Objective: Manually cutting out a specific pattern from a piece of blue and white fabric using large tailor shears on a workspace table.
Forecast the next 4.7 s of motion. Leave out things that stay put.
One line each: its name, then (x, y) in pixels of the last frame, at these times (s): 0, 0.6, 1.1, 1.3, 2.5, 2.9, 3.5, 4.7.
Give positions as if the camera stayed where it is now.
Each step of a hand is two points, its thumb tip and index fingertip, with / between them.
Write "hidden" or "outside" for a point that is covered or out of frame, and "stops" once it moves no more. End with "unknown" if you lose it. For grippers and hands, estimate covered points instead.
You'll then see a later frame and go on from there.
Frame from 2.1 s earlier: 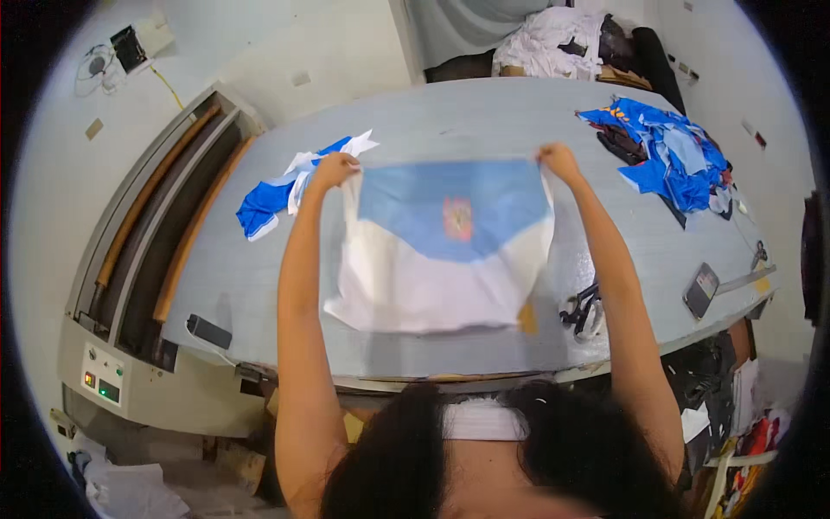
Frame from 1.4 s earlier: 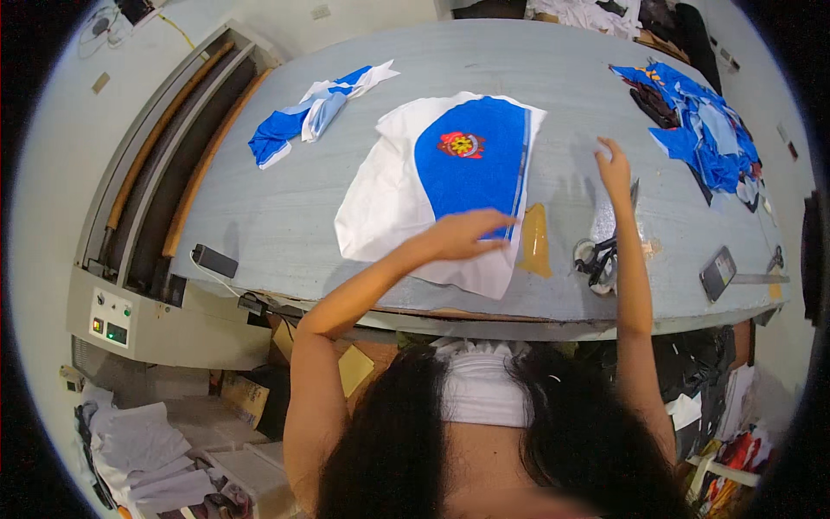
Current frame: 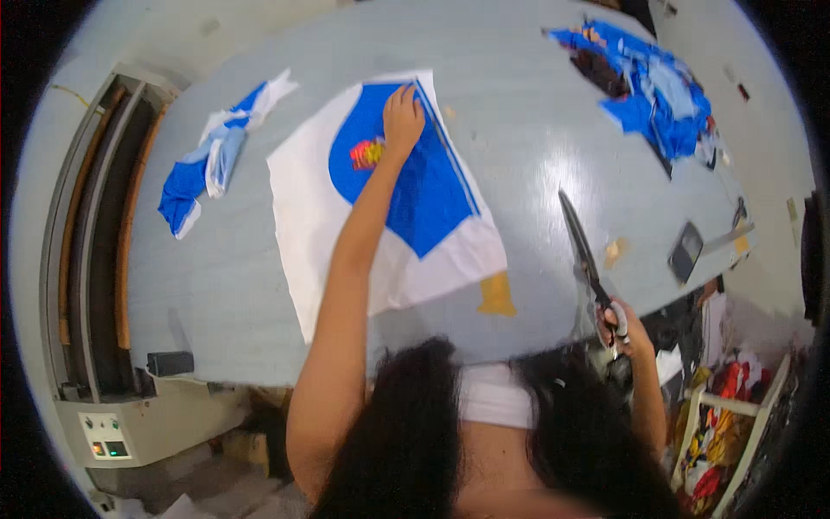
blue and white fabric panel with red emblem: (383, 201) (382, 211) (380, 209) (378, 208) hidden hidden (373, 211) (368, 211)
large black tailor shears: (594, 279) (537, 353) (523, 348) (524, 347) (507, 307) (504, 302) (505, 293) (484, 252)
left hand: (417, 100)/(414, 86) (477, 272)/(481, 260) (481, 272)/(475, 238) (481, 272)/(471, 233) unknown
right hand: (609, 308)/(601, 308) (541, 398)/(539, 380) (516, 380)/(534, 382) (520, 375)/(536, 380) (507, 331)/(524, 350) (507, 324)/(526, 343) (510, 315)/(531, 328) (491, 270)/(507, 291)

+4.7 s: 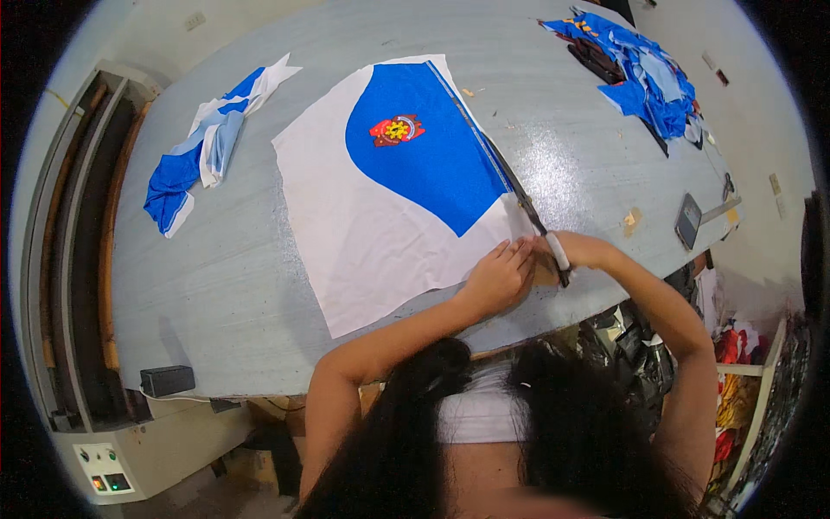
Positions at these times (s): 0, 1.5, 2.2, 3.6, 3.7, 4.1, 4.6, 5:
large black tailor shears: (534, 218) (506, 165) (505, 167) (488, 134) (485, 134) (479, 123) (468, 113) (464, 105)
right hand: (528, 242)/(540, 264) (503, 183)/(527, 218) (499, 179)/(526, 220) (477, 149)/(495, 168) (475, 150)/(493, 168) (467, 135)/(485, 159) (456, 120)/(476, 145) (454, 113)/(474, 136)

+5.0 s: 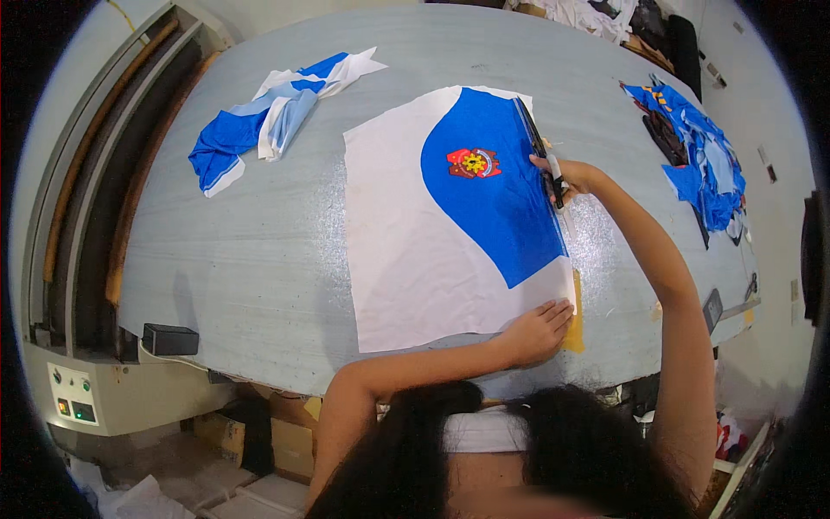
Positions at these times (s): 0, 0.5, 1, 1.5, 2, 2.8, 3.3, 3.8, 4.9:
blue and white fabric panel with red emblem: (453, 215) (454, 214) (470, 224) (497, 234) (506, 233) (386, 215) (480, 184) (448, 186) hidden
large black tailor shears: (541, 152) (536, 134) (581, 198) (647, 383) (689, 358) (606, 321) (610, 315) (627, 325) (584, 347)
long thin white fabric strip: hidden hidden (565, 166) (651, 309) (651, 309) hidden hidden hidden hidden
left hand: (559, 338)/(569, 316) (559, 339)/(568, 316) (557, 334)/(567, 315) (597, 245)/(595, 213) (617, 298)/(625, 284) (351, 154)/(347, 154) (567, 189)/(565, 164) (327, 172)/(298, 170) unknown
right hand: (530, 158)/(541, 185) (523, 141)/(536, 159) (572, 205)/(575, 220) (648, 374)/(636, 371) (673, 370)/(657, 377) (598, 352)/(605, 360) (606, 341)/(604, 347) (637, 345)/(619, 352) (588, 381)/(591, 384)

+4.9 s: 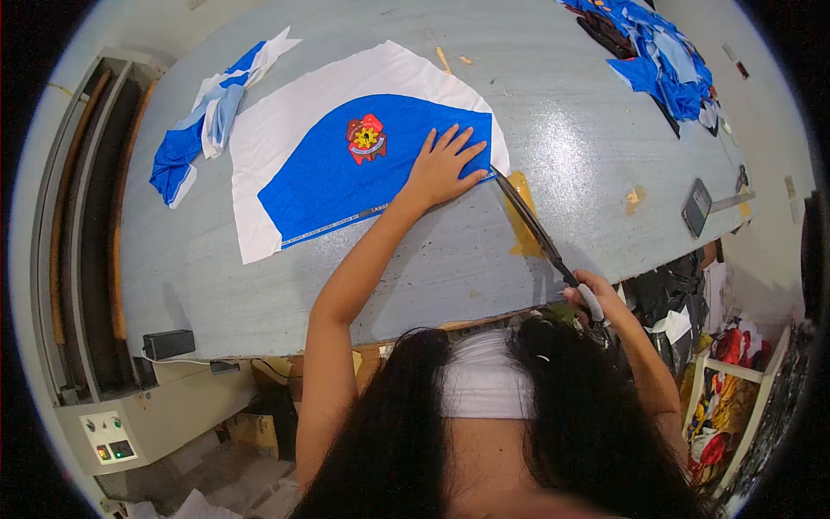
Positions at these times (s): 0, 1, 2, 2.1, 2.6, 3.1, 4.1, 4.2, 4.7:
blue and white fabric panel with red emblem: hidden hidden (354, 147) (354, 147) (356, 146) (356, 147) (356, 148) (360, 153) (361, 167)
large black tailor shears: (552, 254) (554, 252) (549, 245) (549, 245) (536, 236) (535, 233) (531, 229) (533, 230) (536, 237)
right hand: (565, 290)/(571, 294) (563, 288)/(572, 291) (553, 283)/(565, 286) (553, 283)/(565, 287) (534, 266)/(545, 269) (534, 262)/(549, 274) (528, 251)/(535, 268) (530, 250)/(542, 275) (533, 258)/(542, 283)

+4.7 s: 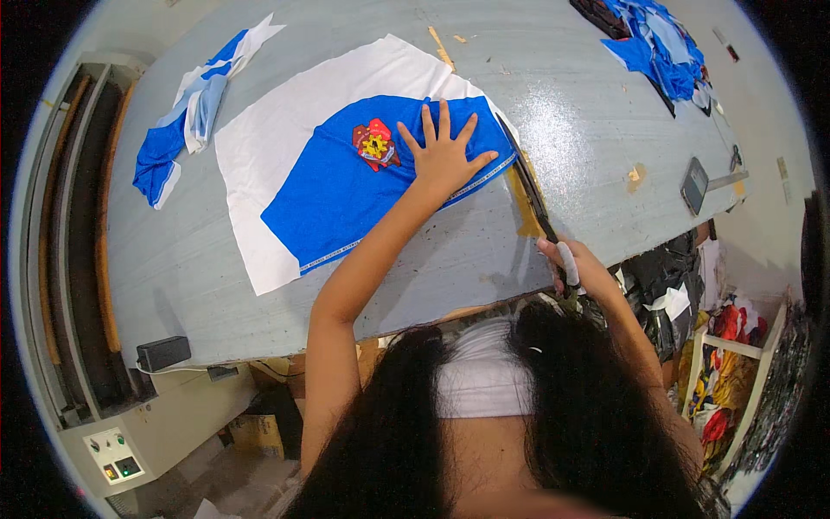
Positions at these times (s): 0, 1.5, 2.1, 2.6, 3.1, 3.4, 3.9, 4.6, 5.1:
blue and white fabric panel with red emblem: (357, 149) hidden hidden hidden (351, 149) (348, 147) (388, 147) (391, 151) (423, 102)
large black tailor shears: (542, 215) (536, 203) (531, 190) (527, 181) (583, 220) (619, 230) (621, 189) (619, 182) (618, 179)
small tapered white fabric scrap: hidden hidden hidden (511, 129) (617, 193) (646, 226) stops
right hand: (541, 238)/(549, 263) (527, 228)/(541, 247) (522, 207)/(539, 239) (513, 197)/(534, 226) (578, 226)/(560, 249) (606, 235)/(593, 249) (608, 199)/(602, 213) (614, 190)/(607, 208) (609, 205)/(602, 216)

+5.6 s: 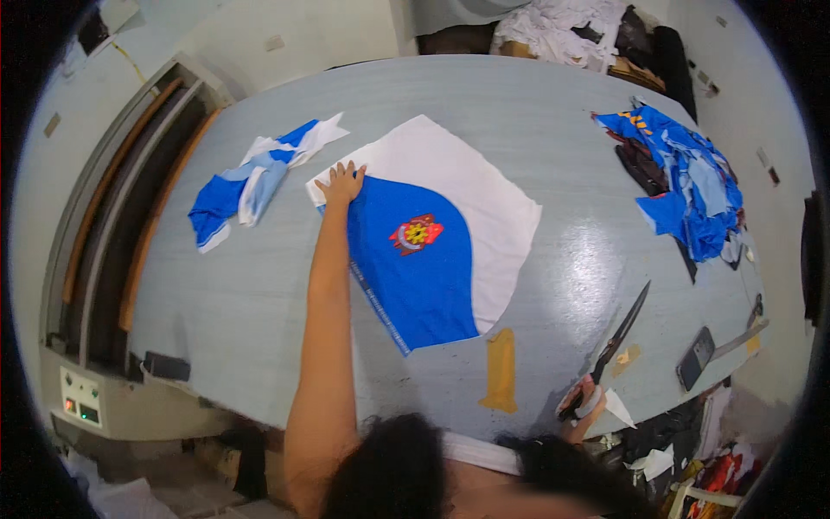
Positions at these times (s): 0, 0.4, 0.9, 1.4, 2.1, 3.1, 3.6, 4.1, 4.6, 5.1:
large black tailor shears: (602, 363) (603, 353) (510, 418) (511, 414) (513, 403) (509, 406) (496, 388) (490, 381) (493, 378) (494, 375)
left hand: (369, 168)/(352, 160) (425, 234)/(421, 208) (461, 320)/(461, 285) (467, 323)/(469, 289) (467, 327)/(467, 290) (467, 327)/(462, 284) (469, 329)/(459, 280) stops
right hand: (593, 377)/(584, 387) (600, 363)/(587, 370) (521, 456)/(508, 458) (510, 442)/(515, 455) (503, 433)/(518, 438) (498, 436)/(518, 441) (486, 412)/(496, 426) (476, 406)/(489, 417) (479, 404)/(493, 413) (479, 406)/(494, 403)

